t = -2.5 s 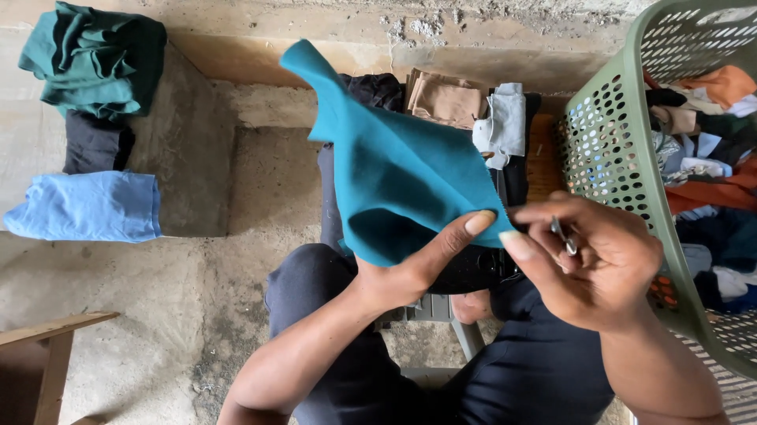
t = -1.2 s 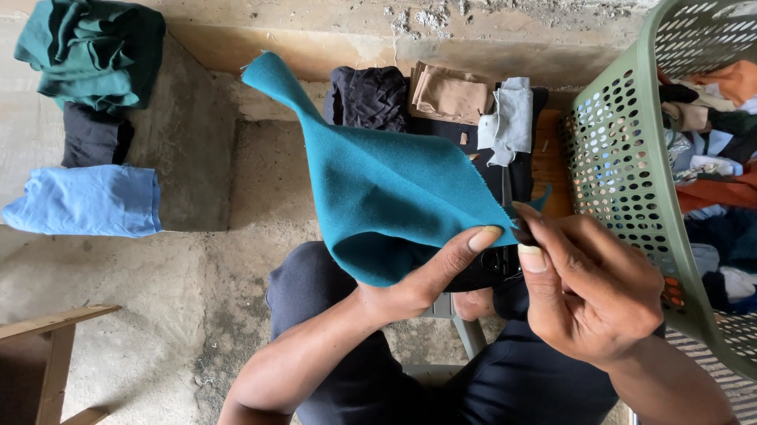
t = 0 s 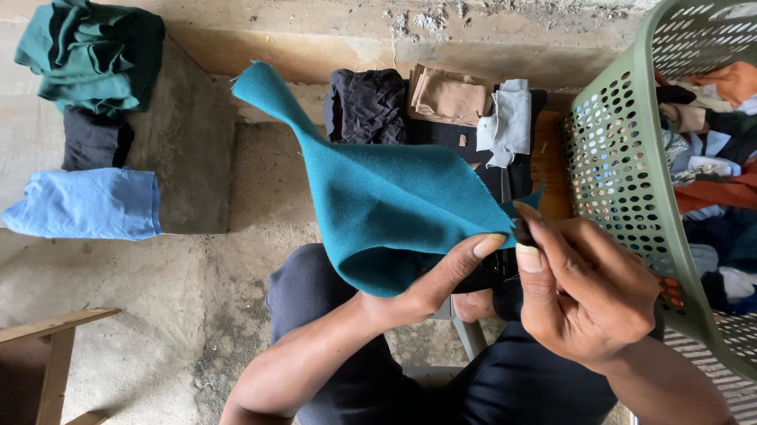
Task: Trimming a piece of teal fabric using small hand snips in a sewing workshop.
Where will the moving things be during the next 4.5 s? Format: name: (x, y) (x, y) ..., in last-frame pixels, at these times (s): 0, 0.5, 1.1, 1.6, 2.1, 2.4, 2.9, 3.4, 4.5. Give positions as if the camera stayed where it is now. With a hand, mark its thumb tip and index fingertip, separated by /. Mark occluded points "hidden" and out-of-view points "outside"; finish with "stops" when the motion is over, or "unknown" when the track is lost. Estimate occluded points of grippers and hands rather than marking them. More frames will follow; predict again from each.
teal fabric piece: (390, 198) (388, 200) (392, 205) (393, 209) (395, 211) (393, 213) (424, 199) (434, 165) (477, 304)
small metal hand snips: (525, 233) (527, 234) (527, 236) (527, 237) (529, 237) (531, 237) (584, 253) (608, 242) (601, 270)
left hand: (491, 245)/(512, 219) (491, 248)/(512, 228) (500, 246)/(513, 252) (503, 248)/(505, 257) (505, 251)/(494, 276) (509, 251)/(496, 278) (494, 291)/(469, 305) (217, 178)/(352, 102) (501, 294)/(530, 259)
right hand: (531, 248)/(526, 217) (533, 248)/(525, 219) (533, 250)/(526, 220) (530, 252)/(532, 227) (534, 255)/(532, 228) (539, 252)/(534, 229) (537, 237)/(551, 233) (558, 229)/(573, 226) (551, 281)/(550, 278)

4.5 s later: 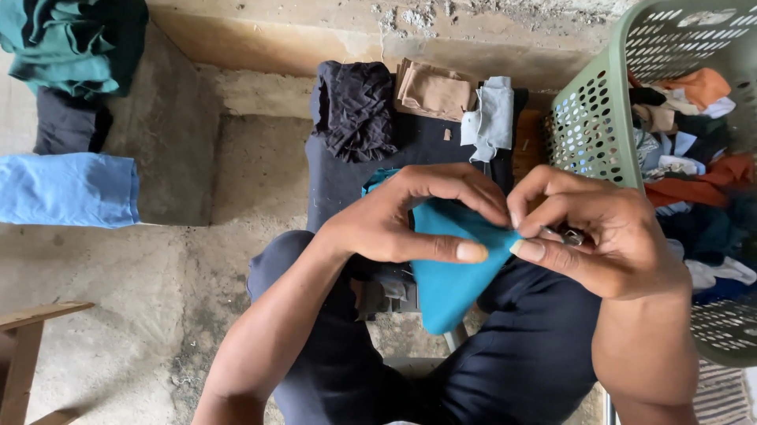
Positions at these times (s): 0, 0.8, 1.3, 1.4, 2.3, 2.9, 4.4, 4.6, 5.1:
teal fabric piece: (455, 269) (478, 279) (496, 274) (493, 272) (435, 260) (439, 263) (432, 253) stops
small metal hand snips: (571, 236) (573, 239) (567, 239) (568, 240) (527, 246) (509, 243) (489, 234) (486, 235) (497, 239)
left hand: (477, 254)/(505, 222) (489, 254)/(469, 256) (460, 245)/(410, 232) (450, 246)/(397, 226) (456, 247)/(373, 219) (462, 249)/(385, 218) (457, 239)/(376, 209) (456, 236)/(376, 212) (450, 233)/(375, 204)
right hand: (525, 248)/(525, 246) (524, 252)/(523, 245) (512, 235)/(517, 220) (517, 233)/(521, 215) (522, 257)/(512, 209) (515, 260)/(501, 220) (492, 244)/(488, 213) (489, 245)/(484, 214) (486, 258)/(483, 206)

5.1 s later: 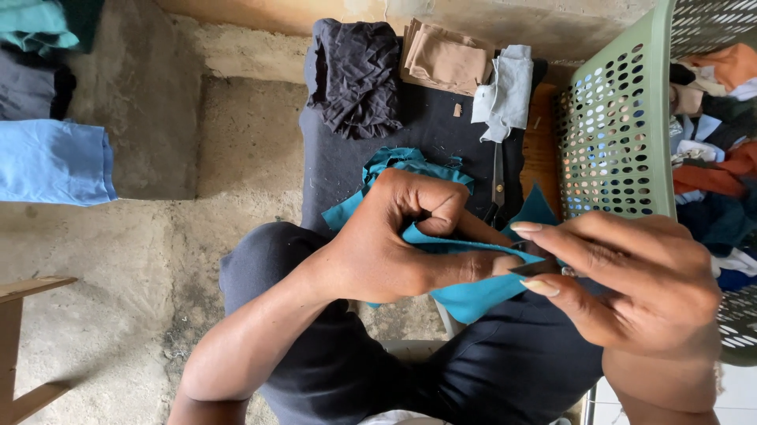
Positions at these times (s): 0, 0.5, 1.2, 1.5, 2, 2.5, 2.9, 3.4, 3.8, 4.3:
teal fabric piece: (473, 293) (491, 277) (510, 267) (510, 283) (500, 285) (466, 250) (460, 252) (454, 254) (447, 254) (447, 254)
small metal hand snips: (544, 263) (571, 271) (611, 246) (595, 247) (588, 245) (530, 246) (519, 247) (506, 251) (500, 254) (497, 256)
left hand: (502, 269)/(406, 229) (504, 251)/(467, 227) (510, 263)/(512, 244) (515, 250)/(471, 255) (508, 256)/(416, 248) (512, 270)/(472, 263) (509, 271)/(453, 262) (502, 271)/(417, 246) (504, 274)/(420, 255) (498, 271)/(423, 253)
right hand: (529, 284)/(528, 221) (546, 250)/(532, 234) (556, 235)/(560, 225) (548, 244)/(549, 236) (544, 243)/(546, 227) (543, 262)/(528, 215) (532, 264)/(518, 227) (520, 264)/(514, 232) (514, 268)/(508, 235) (505, 273)/(504, 234)

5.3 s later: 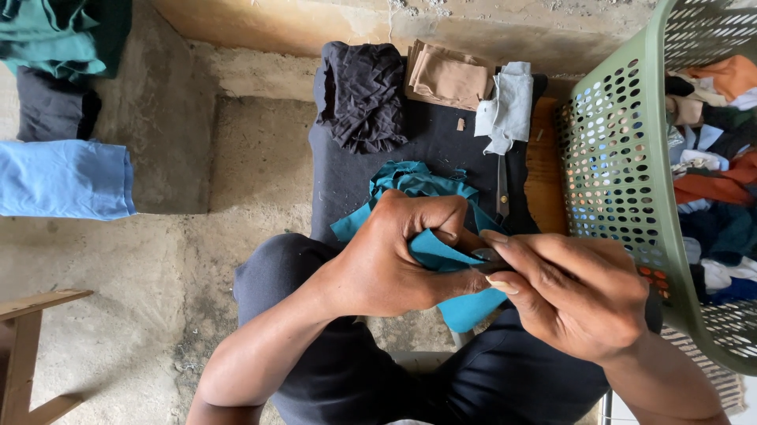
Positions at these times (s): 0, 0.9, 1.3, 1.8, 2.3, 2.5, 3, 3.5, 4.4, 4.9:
teal fabric piece: (450, 260) (459, 256) (494, 277) (511, 251) (489, 265) (459, 238) (451, 240) (448, 240) stops
small metal hand snips: (492, 261) (535, 256) (577, 237) (615, 241) (599, 251) (567, 250) (521, 248) stops
left hand: (496, 271)/(418, 249) (504, 272)/(458, 256) (494, 260)/(449, 247) (482, 244)/(465, 237) (491, 252)/(417, 231) (494, 254)/(420, 229) (492, 257)/(416, 233) (494, 259)/(417, 234) stops
right hand: (502, 278)/(499, 242) (497, 300)/(505, 224) (525, 240)/(533, 236) (563, 243)/(573, 241) (548, 256)/(547, 232) (569, 265)/(545, 208) (525, 259)/(516, 224) (518, 261)/(518, 226) (527, 260)/(523, 227) (527, 261)/(524, 229)

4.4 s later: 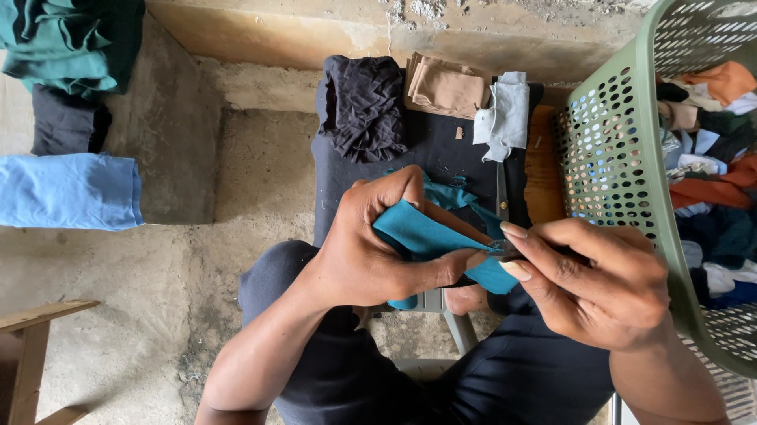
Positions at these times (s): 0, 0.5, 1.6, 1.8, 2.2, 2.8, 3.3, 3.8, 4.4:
teal fabric piece: (435, 240) (434, 240) (434, 241) (434, 241) (437, 241) (438, 243) (439, 243) (479, 247) (479, 238)
small metal hand snips: (511, 250) (510, 250) (506, 248) (503, 248) (499, 246) (487, 245) (487, 245) (550, 246) (583, 246)
left hand: (474, 263)/(413, 239) (480, 263)/(409, 235) (484, 261)/(410, 235) (485, 262)/(411, 233) (481, 259)/(406, 233) (476, 260)/(414, 235) (476, 260)/(418, 235) (475, 272)/(435, 231) (458, 234)/(446, 221)
right hand: (517, 262)/(512, 230) (517, 262)/(514, 231) (510, 262)/(508, 229) (507, 260)/(507, 230) (507, 261)/(504, 229) (498, 261)/(494, 229) (498, 262)/(498, 232) (506, 240)/(514, 241) (541, 244)/(548, 244)

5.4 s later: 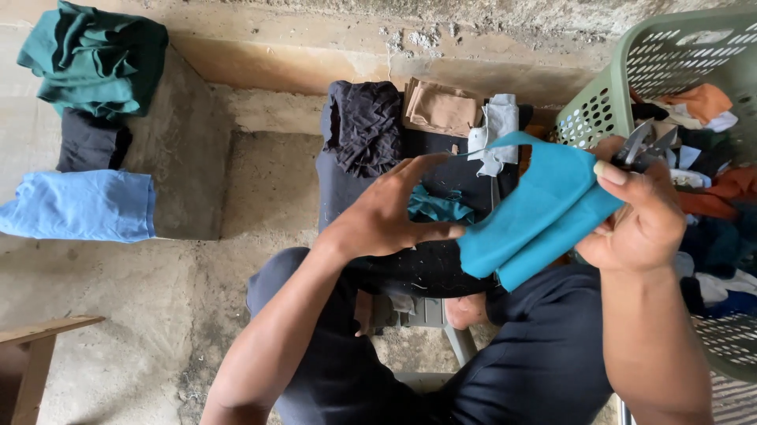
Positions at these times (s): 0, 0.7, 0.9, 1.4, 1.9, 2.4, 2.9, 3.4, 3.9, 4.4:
teal fabric piece: (542, 210) (559, 185) (518, 186) (472, 168) (465, 178) (468, 215) (465, 246) (467, 221) (462, 206) (450, 212)
small metal hand snips: (639, 148) (699, 138) (669, 150) (601, 175) (569, 195) (566, 207) (560, 203) (566, 183) (576, 183) (575, 208)
left hand: (459, 239)/(446, 154) (430, 146)/(421, 154) (404, 134)/(383, 154) (392, 138)/(377, 122) (414, 154)/(413, 138) (470, 196)/(479, 183) (484, 224)/(495, 190) (495, 216)/(467, 228) (494, 226)/(472, 221) (479, 238)/(467, 227)
right hand: (612, 171)/(595, 158) (660, 158)/(650, 165) (635, 172)/(633, 184) (578, 187)/(584, 197) (536, 202)/(548, 215) (521, 221)/(519, 196) (497, 209)/(502, 198) (512, 195)/(514, 192) (521, 186)/(520, 195) (534, 222)/(539, 238)

